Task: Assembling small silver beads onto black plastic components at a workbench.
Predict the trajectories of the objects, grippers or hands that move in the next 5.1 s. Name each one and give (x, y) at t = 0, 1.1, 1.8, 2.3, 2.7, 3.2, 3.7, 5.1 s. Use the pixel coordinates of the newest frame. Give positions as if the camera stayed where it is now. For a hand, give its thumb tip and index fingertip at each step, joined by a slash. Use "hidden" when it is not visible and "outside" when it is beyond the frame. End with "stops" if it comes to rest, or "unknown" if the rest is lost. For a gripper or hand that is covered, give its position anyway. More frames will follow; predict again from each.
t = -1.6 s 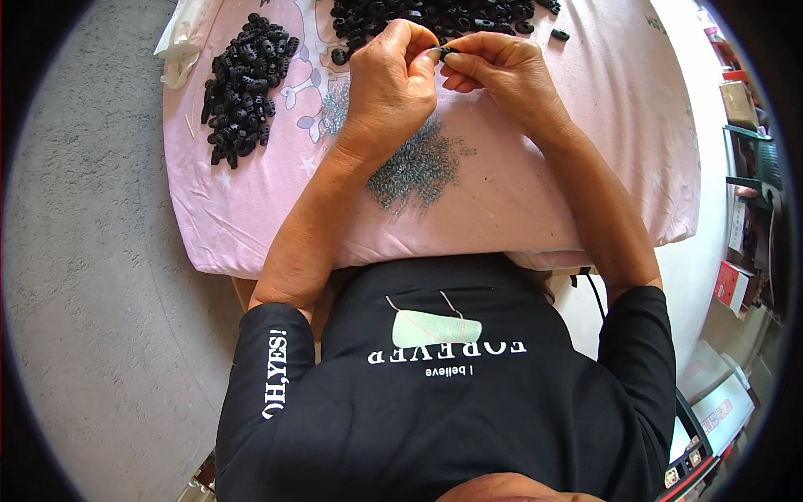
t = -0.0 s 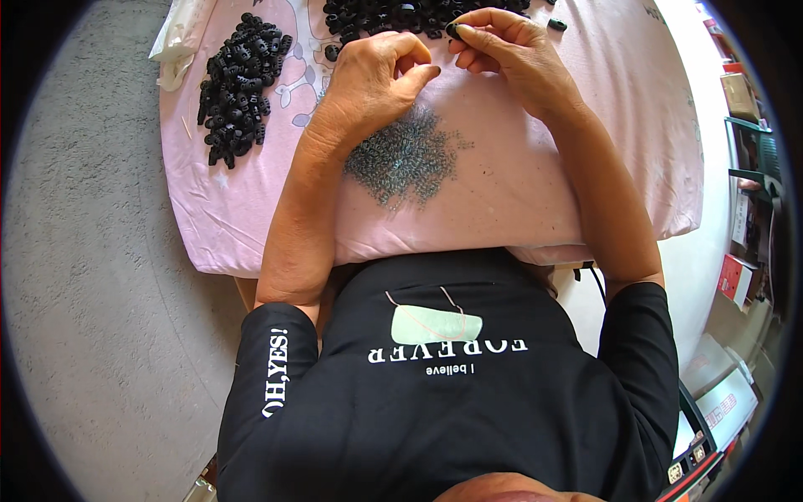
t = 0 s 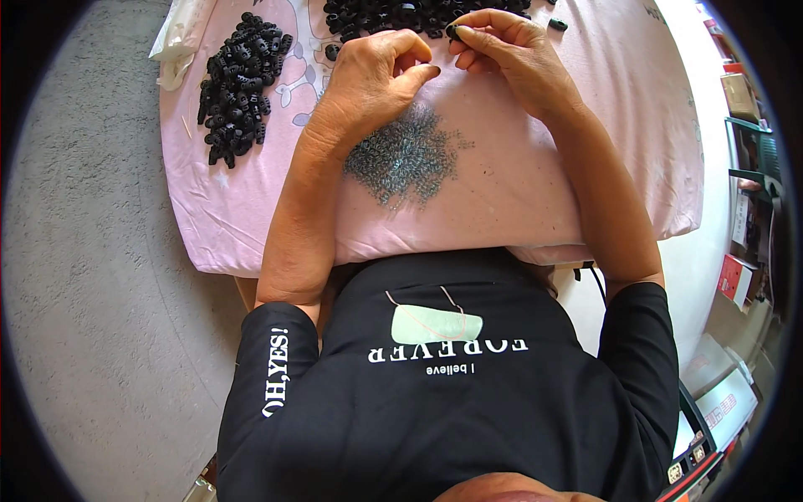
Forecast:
black oval plastic housing: (454, 33) (451, 42) (446, 51) (461, 32) (455, 36) stops
small black plastic insert: hidden (424, 72) (423, 72) (422, 72) (421, 68) (432, 38) (437, 44) hidden
left hand: (429, 62)/(422, 60) (426, 55)/(421, 49) (440, 56)/(432, 49) (418, 74)/(420, 64) (419, 71)/(419, 62) (425, 42)/(428, 36) (431, 43)/(432, 41) (449, 49)/(438, 38)
right hand: (467, 28)/(452, 28) (461, 36)/(444, 34) (452, 42)/(435, 46) (471, 22)/(451, 25) (470, 28)/(448, 26) (467, 31)/(442, 27) (463, 36)/(439, 31) (467, 29)/(441, 22)

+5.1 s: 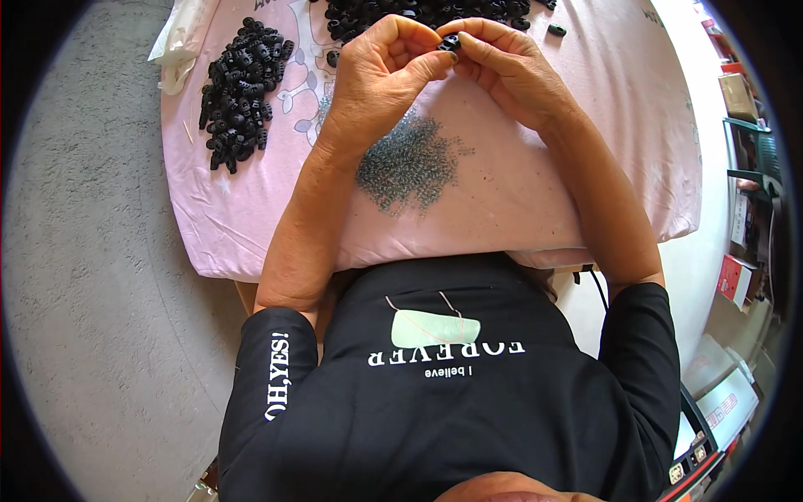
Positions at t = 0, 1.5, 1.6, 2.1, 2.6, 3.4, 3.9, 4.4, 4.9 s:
black oval plastic housing: (449, 43) (451, 59) (453, 60) (295, 20) hidden hidden hidden hidden hidden
black oval plastic housing: hidden hidden hidden hidden hidden hidden (442, 60) (443, 62) (451, 46)
left hand: (450, 56)/(439, 44) (467, 85)/(456, 47) (467, 79)/(458, 48) (312, 27)/(291, 18) (326, 23)/(325, 16) (410, 50)/(424, 37) (406, 51)/(420, 42) (384, 44)/(392, 35) (368, 90)/(368, 83)
right hand: (467, 35)/(442, 29) (458, 44)/(432, 27) (460, 47)/(429, 25) (485, 13)/(473, 17) (470, 38)/(462, 31) (478, 39)/(473, 26) (455, 57)/(446, 38) (448, 67)/(444, 53) (458, 39)/(452, 37)

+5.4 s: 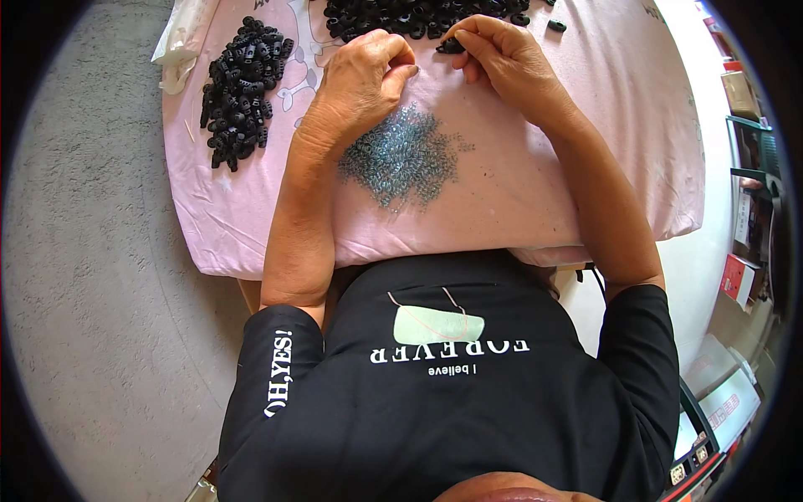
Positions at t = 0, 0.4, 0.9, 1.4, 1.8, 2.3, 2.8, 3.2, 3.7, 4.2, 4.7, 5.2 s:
black oval plastic housing: (452, 45) (450, 43) (448, 46) (444, 54) (471, 27) (469, 30) (464, 34) (459, 37) (455, 40) (453, 44) stops
small black plastic insert: hidden hidden hidden hidden hidden (433, 65) (432, 68) (431, 61) (438, 44) (445, 46) (441, 51) hidden
left hand: (410, 69)/(405, 64) (412, 69)/(409, 65) (430, 60)/(425, 53) (435, 61)/(430, 56) (437, 49)/(440, 40) (435, 67)/(436, 57) (429, 75)/(426, 60) (428, 62)/(422, 53) (435, 50)/(435, 39) (440, 52)/(442, 44) (439, 57)/(441, 48) (435, 57)/(440, 49)
right hand: (460, 36)/(445, 37) (461, 40)/(438, 35) (458, 42)/(433, 38) (455, 48)/(434, 47) (477, 26)/(454, 24) (479, 25)/(456, 22) (475, 31)/(452, 27) (472, 33)/(448, 30) (469, 35)/(445, 31) (468, 37)/(446, 36) stops

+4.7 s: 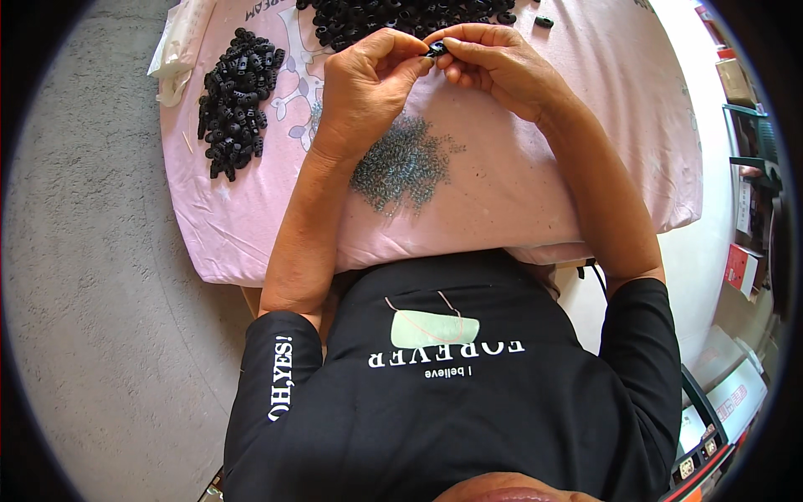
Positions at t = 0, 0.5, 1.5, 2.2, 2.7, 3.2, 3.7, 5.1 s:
black oval plastic housing: (437, 49) (438, 50) (442, 50) (440, 51) (441, 56) (437, 48) (437, 51) (255, 60)
left hand: (426, 60)/(427, 51) (422, 61)/(426, 53) (430, 59)/(432, 54) (438, 64)/(433, 49) (450, 80)/(438, 40) (447, 76)/(436, 38) (453, 78)/(442, 37) (278, 44)/(258, 37)
right hand: (450, 41)/(428, 41) (449, 41)/(428, 42) (450, 42)/(429, 47) (451, 39)/(432, 40) (449, 42)/(434, 43) (451, 38)/(425, 45) (451, 35)/(418, 47) (490, 4)/(466, 5)

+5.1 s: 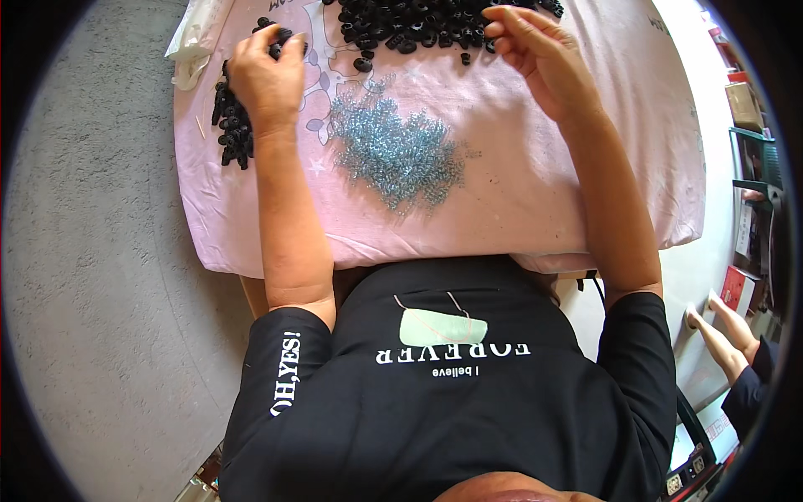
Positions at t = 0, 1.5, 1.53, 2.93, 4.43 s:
small black plastic insert: hidden (385, 56) (389, 56) (419, 41) (434, 45)
left hand: (301, 37)/(281, 28) (390, 67)/(382, 45) (391, 67)/(386, 45) (422, 52)/(421, 35) (436, 55)/(435, 38)
right hand: (513, 16)/(490, 15) (480, 57)/(464, 30) (480, 58)/(465, 29) (495, 26)/(481, 20) (481, 39)/(455, 9)

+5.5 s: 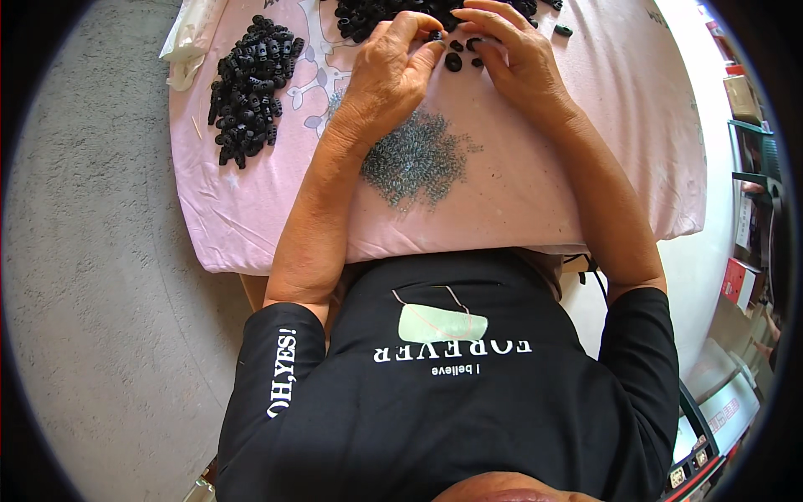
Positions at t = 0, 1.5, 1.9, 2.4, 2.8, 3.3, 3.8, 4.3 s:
small black plastic insert: (435, 36) (429, 64) (429, 64) (429, 64) (429, 64) (429, 64) (429, 64) hidden
black oval plastic housing: hidden (475, 21) (486, 15) (486, 17) (487, 19) (481, 21) (475, 27) (459, 41)
left hand: (441, 47)/(439, 28) (418, 60)/(423, 50) (397, 59)/(396, 52) (418, 61)/(427, 46) (421, 58)/(445, 45) (396, 60)/(397, 53) (400, 83)/(395, 77) (433, 49)/(436, 40)
right hand: (490, 37)/(464, 11) (493, 38)/(484, 15) (484, 26)/(480, 8) (487, 24)/(481, 11) (487, 26)/(481, 17) (483, 28)/(475, 16) (481, 29)/(470, 18) (472, 39)/(455, 31)

